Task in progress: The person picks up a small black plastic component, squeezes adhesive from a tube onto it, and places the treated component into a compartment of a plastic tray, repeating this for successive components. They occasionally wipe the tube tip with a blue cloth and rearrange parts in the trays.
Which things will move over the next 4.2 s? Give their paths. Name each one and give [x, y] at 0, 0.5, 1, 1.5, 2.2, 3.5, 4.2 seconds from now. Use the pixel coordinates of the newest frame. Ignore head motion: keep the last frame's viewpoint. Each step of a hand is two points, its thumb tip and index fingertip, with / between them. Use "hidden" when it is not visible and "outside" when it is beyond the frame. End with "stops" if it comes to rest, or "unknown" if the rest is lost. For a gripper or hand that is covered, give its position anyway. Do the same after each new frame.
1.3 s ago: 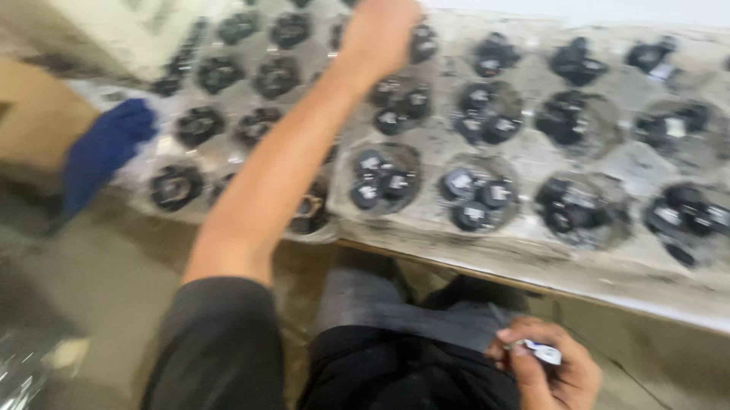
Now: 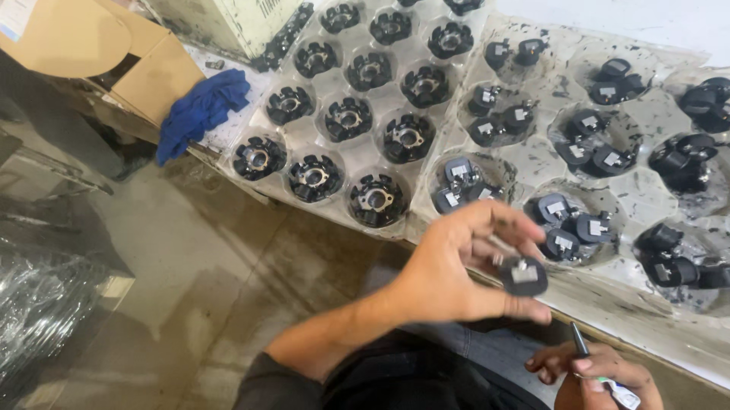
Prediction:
small black plastic component: [524, 274] [512, 313] [508, 334] [511, 341] [512, 337] [495, 332] [494, 340]
white adhesive tube with dark nozzle: [603, 380] [573, 407] outside outside outside [576, 387] [560, 388]
left hand: [534, 316]/[528, 248] [508, 342]/[521, 286] [503, 354]/[523, 308] [507, 368]/[528, 320] [509, 367]/[529, 317] [479, 336]/[501, 313] [483, 345]/[507, 324]
right hand: [589, 373]/[586, 362] [562, 406]/[549, 389] outside/[529, 405] outside outside [577, 389]/[585, 382] [562, 396]/[597, 395]

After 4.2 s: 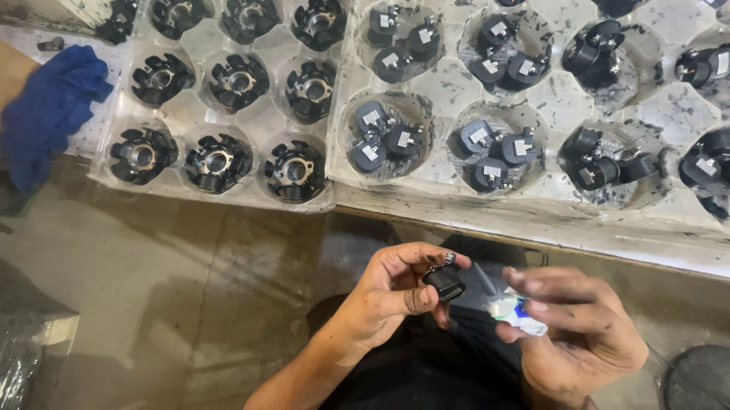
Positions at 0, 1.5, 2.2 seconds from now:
small black plastic component: [444, 281] [451, 297] [451, 292]
white adhesive tube with dark nozzle: [510, 310] [506, 319] [504, 326]
left hand: [433, 291]/[454, 261] [434, 305]/[463, 277] [430, 297]/[459, 276]
right hand: [513, 317]/[543, 307] [497, 316]/[492, 315] [492, 325]/[487, 325]

